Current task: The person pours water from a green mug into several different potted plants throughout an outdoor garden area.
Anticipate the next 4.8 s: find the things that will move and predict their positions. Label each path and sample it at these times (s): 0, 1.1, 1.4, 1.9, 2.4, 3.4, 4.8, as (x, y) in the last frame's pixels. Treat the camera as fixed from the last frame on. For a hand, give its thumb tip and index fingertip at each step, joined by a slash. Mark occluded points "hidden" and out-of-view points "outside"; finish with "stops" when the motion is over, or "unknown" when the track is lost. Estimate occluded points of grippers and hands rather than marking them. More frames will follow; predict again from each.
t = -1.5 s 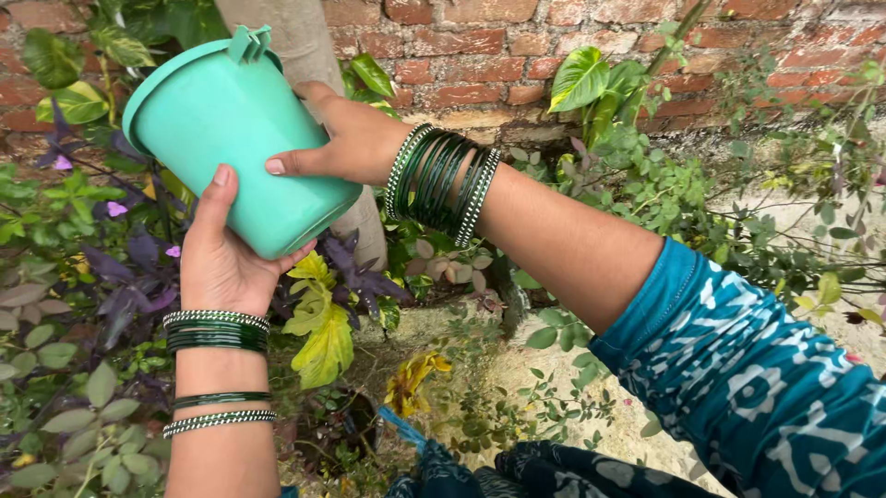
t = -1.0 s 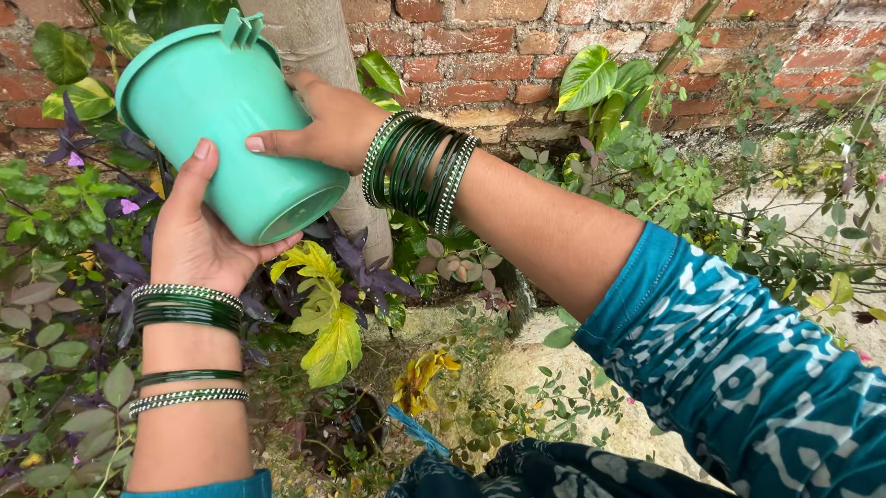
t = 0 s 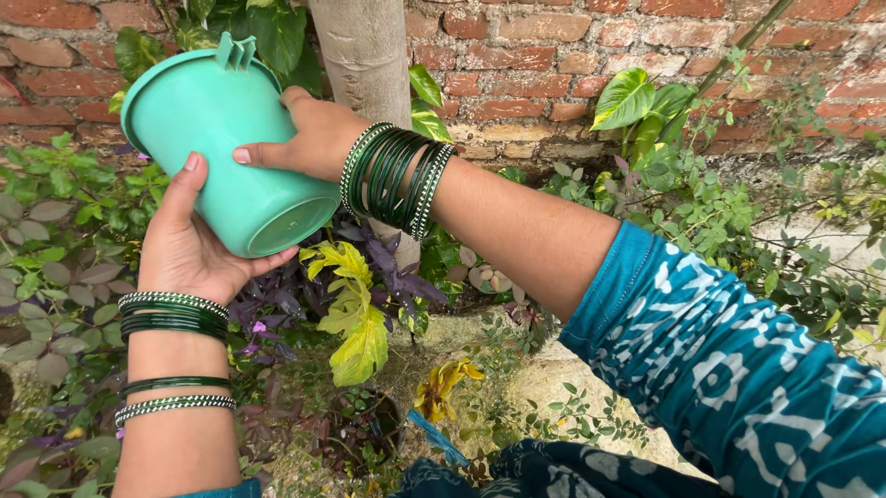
green plastic mug: (230, 148) (207, 157) (239, 148) (296, 138) (195, 131) (290, 106) (633, 144)
left hand: (193, 157)/(225, 152) (167, 165)/(206, 166) (203, 151)/(233, 155) (262, 136)/(288, 143) (154, 123)/(182, 137) (282, 111)/(289, 116) (651, 180)/(587, 109)
right hand: (240, 161)/(291, 101) (218, 170)/(269, 107) (249, 157)/(300, 101) (297, 143)/(344, 93) (196, 131)/(253, 100) (312, 114)/(359, 81) (670, 109)/(703, 62)

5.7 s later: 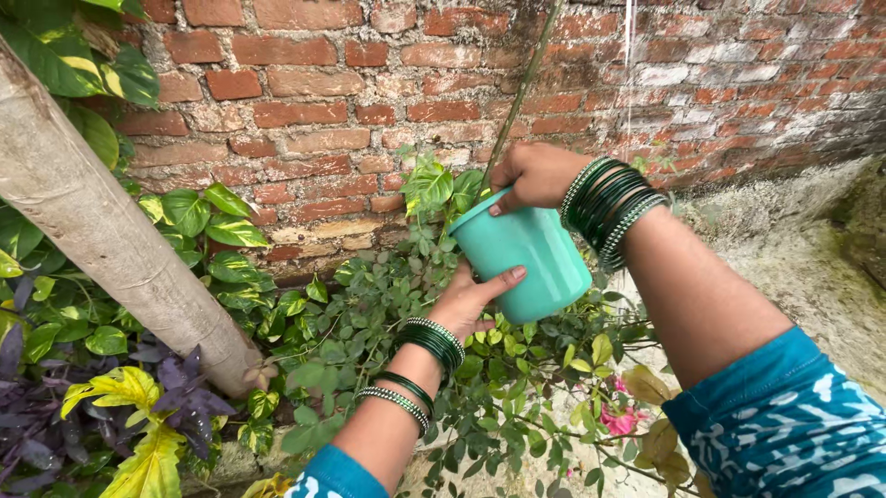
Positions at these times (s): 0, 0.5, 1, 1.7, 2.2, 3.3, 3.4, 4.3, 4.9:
green plastic mug: (522, 255) (524, 256) (530, 270) (539, 266) (531, 269) (555, 279) (562, 284) (483, 271) (575, 297)
left hand: (519, 273)/(484, 246) (538, 256)/(494, 239) (539, 268)/(500, 255) (544, 262)/(512, 253) (535, 263)/(503, 254) (554, 267)/(533, 260) (562, 271)/(542, 264) (479, 255)/(464, 250) (572, 278)/(553, 268)
right hand: (494, 213)/(504, 203) (504, 213)/(505, 193) (505, 231)/(517, 218) (509, 229)/(518, 216) (502, 229)/(513, 216) (525, 234)/(553, 215) (531, 239)/(556, 221) (448, 233)/(457, 219) (540, 248)/(561, 228)

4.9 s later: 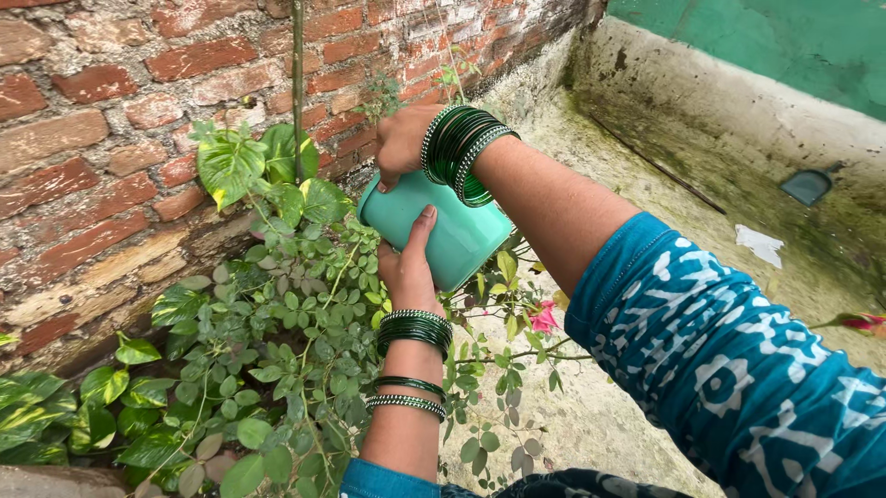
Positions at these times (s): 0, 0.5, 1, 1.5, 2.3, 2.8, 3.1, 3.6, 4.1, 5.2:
green plastic mug: (436, 227) (382, 237) (370, 214) (401, 241) (319, 223) (333, 216) (301, 229) (156, 294) outside outside
left hand: (429, 210)/(404, 207) (375, 222)/(348, 219) (330, 249)/(317, 244) (345, 245)/(344, 244) (365, 242)/(264, 242) (394, 232)/(297, 223) (372, 244)/(263, 253) (272, 285)/(113, 313) (124, 435)/outside outside
right hand: (384, 192)/(395, 163) (329, 207)/(331, 178) (321, 187)/(323, 161) (362, 208)/(373, 193) (277, 185)/(290, 159) (299, 182)/(294, 144) (265, 199)/(263, 164) (85, 252)/(80, 194) outside outside

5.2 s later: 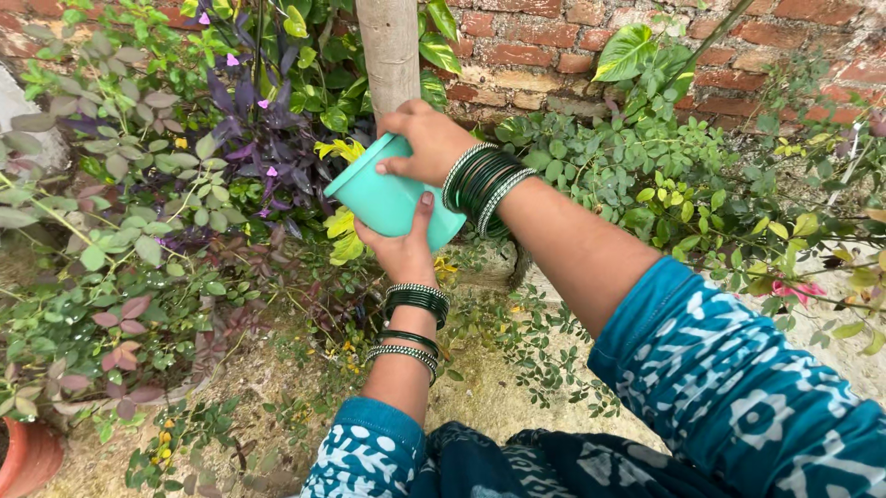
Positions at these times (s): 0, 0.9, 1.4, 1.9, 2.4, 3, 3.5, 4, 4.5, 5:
green plastic mug: (395, 196) (393, 215) (385, 221) (369, 214) (392, 217) (346, 227) (375, 211) (400, 207) (365, 165) (473, 112)
left hand: (428, 196)/(358, 205) (416, 211)/(369, 228) (403, 214)/(365, 227) (387, 208)/(355, 222) (398, 205)/(381, 213) (350, 215)/(332, 242) (378, 191)/(371, 210) (406, 190)/(389, 213) (392, 163)/(333, 177) (487, 112)/(450, 115)
right hand: (384, 172)/(383, 138) (373, 198)/(369, 161) (361, 203)/(356, 169) (346, 197)/(337, 159) (365, 195)/(359, 157) (311, 207)/(300, 169) (343, 186)/(333, 144) (372, 183)/(361, 141) (351, 144)/(348, 95) (464, 71)/(473, 18)

